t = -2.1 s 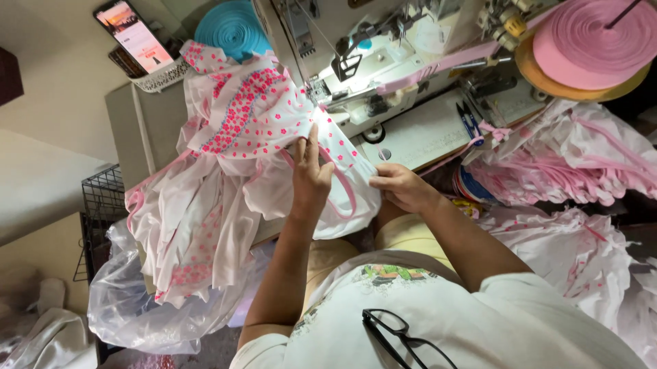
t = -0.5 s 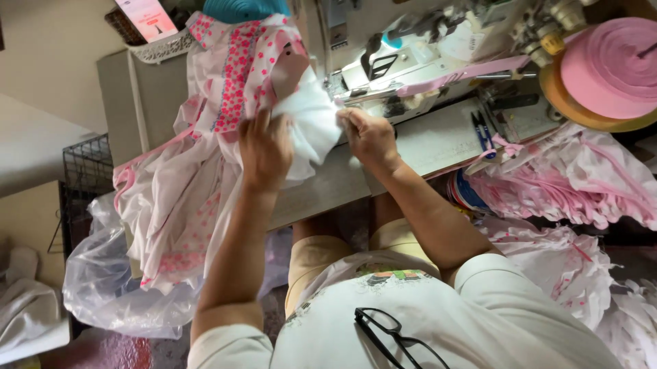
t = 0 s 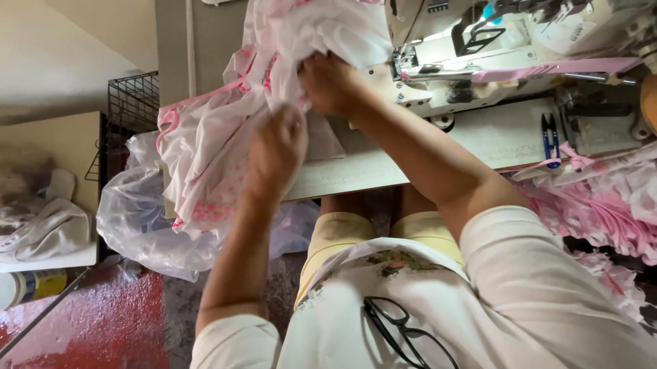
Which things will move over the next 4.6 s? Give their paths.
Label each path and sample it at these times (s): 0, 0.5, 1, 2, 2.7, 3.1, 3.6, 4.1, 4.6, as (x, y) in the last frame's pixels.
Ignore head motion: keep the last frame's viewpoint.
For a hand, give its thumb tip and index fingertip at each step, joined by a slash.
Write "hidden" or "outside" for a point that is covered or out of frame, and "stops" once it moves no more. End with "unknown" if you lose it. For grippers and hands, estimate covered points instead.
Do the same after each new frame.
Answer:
white underwear piece with pink flowers: hidden (302, 160) (282, 175) (369, 159) (376, 99) (381, 103) (391, 145) (385, 126) (363, 107)
left hand: (296, 126)/(298, 123) (311, 179)/(314, 157) (214, 118)/(211, 104) (401, 100)/(404, 76) (354, 90)/(345, 73) (381, 146)/(383, 142) (346, 176)/(355, 178) (362, 185)/(374, 164) (346, 78)/(350, 64)
right hand: (308, 95)/(306, 82) (322, 158)/(314, 110) (363, 196)/(356, 189) (414, 160)/(410, 165) (404, 137)/(402, 143) (396, 126)/(400, 126) (502, 155)/(501, 146) (409, 131)/(406, 140) (407, 127)/(403, 135)

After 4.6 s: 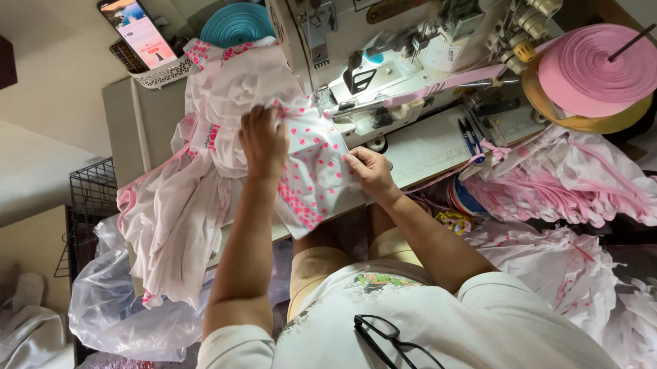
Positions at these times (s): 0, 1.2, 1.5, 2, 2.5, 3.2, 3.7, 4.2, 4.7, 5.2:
white underwear piece with pink flowers: (303, 149) (259, 66) (305, 168) (350, 176) (268, 192) (304, 175) (320, 170) (321, 168) (306, 150) (317, 143)
left hand: (281, 128)/(282, 115) (277, 88)/(276, 79) (313, 199)/(312, 192) (349, 246)/(342, 248) (297, 236)/(302, 226) (315, 147)/(311, 120) (325, 121)/(313, 108) (327, 129)/(313, 104) (348, 173)/(335, 147) (325, 145)/(313, 120)
right hand: (346, 157)/(345, 165) (335, 141)/(327, 124) (338, 163)/(323, 163) (416, 173)/(428, 178) (300, 204)/(298, 194) (349, 185)/(349, 190) (372, 162)/(376, 167) (371, 153)/(375, 158) (363, 158)/(366, 162) (357, 164)/(361, 169)

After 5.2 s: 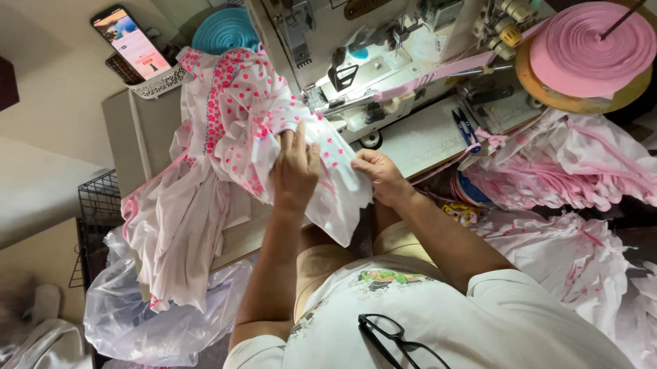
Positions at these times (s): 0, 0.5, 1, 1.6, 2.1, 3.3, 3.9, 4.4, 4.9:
white underwear piece with pink flowers: (308, 144) (296, 135) (289, 144) (257, 103) (239, 91) (243, 97) stops
white underwear piece with pink flowers: hidden hidden hidden hidden (181, 223) (160, 212) (154, 230) (164, 221) (295, 200)
left hand: (316, 146)/(304, 121) (288, 99)/(279, 83) (292, 193)/(297, 183) (261, 112)/(256, 98) (170, 217)/(163, 203) (186, 209)/(188, 201) (73, 231)/(59, 222) (8, 215)/outside (281, 113)/(276, 105)
right hand: (352, 162)/(356, 167) (340, 166)/(338, 168) (347, 166)/(341, 148) (310, 144)/(305, 140) (241, 143)/(223, 113) (231, 167)/(219, 153) (174, 152)/(162, 149) (234, 233)/(215, 218) (329, 187)/(325, 176)

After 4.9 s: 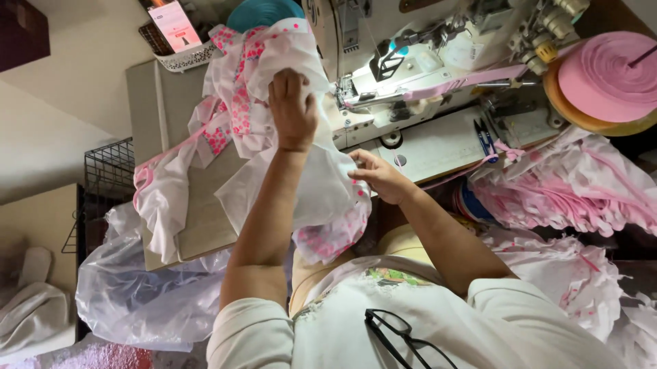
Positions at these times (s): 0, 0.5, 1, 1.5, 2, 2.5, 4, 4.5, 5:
white underwear piece with pink flowers: (313, 184) (328, 192) (336, 176) (321, 137) (328, 124) (345, 163) (304, 96) (295, 74) (324, 184)
left hand: (311, 98)/(308, 89) (337, 134)/(342, 117) (344, 123)/(338, 107) (298, 127)/(281, 106) (341, 174)/(345, 172) (332, 205)/(340, 199) (322, 130)/(322, 107) (293, 80)/(299, 69) (307, 204)/(311, 205)
right hand: (349, 176)/(345, 165) (377, 174)/(380, 178) (376, 168)/(377, 172) (366, 167)/(366, 173) (353, 149)/(353, 151) (424, 131)/(418, 134) (359, 155)/(359, 139) (350, 129)/(343, 121) (357, 155)/(347, 156)

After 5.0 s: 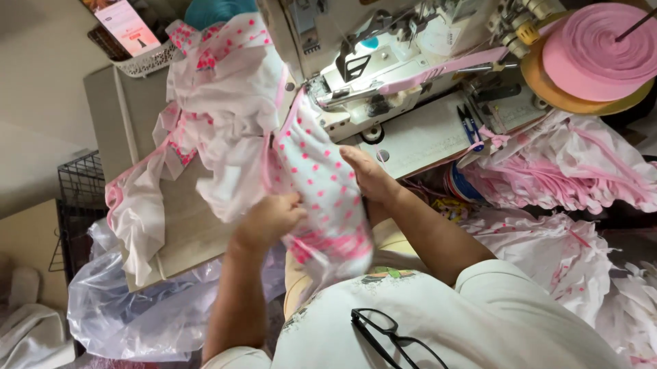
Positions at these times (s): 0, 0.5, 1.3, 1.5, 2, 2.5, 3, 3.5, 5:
white underwear piece with pink flowers: (308, 184) (323, 168) (265, 141) (277, 140) (278, 139) (296, 148) (299, 139) (301, 134) (282, 134)
left hand: (292, 207)/(297, 206) (307, 226)/(315, 213) (279, 155)/(277, 152) (307, 130)/(317, 108) (313, 134)/(311, 108) (330, 118)/(320, 101) (318, 142)/(307, 116) (286, 83)/(281, 71) (216, 190)/(199, 164)
right hand: (339, 152)/(329, 153) (395, 156)/(405, 154) (294, 193)/(295, 178) (306, 174)/(307, 173) (316, 156)/(322, 110) (364, 150)/(361, 154) (355, 156)/(355, 159) (336, 150)/(342, 160) (341, 150)/(326, 141)

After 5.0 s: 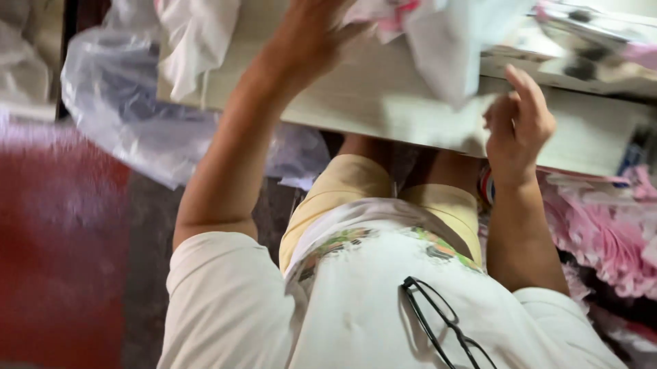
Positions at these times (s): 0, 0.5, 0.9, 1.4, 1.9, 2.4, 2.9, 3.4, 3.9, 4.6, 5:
white underwear piece with pink flowers: hidden (306, 178) (306, 178) (306, 178) (306, 178) (306, 178) (306, 187) (300, 147) (337, 163) (395, 105) (425, 103)
left hand: (342, 46)/outside (267, 226)/(270, 225) (299, 224)/(303, 220) (297, 223)/(300, 218) (293, 215)/(295, 211) (291, 211)/(293, 206) (311, 192)/(310, 188) (291, 160)/(299, 164) (279, 150)/(296, 151) (286, 86)/(287, 62) (313, 83)/(316, 68)
right hand: (504, 94)/(505, 74) (406, 107)/(399, 103) (317, 99)/(321, 84) (309, 103)/(316, 97) (321, 103)/(319, 99) (320, 103)/(319, 99) (320, 99)/(325, 96) (318, 96)/(318, 97) (379, 193)/(387, 189) (501, 177)/(509, 177) (552, 184)/(553, 170)

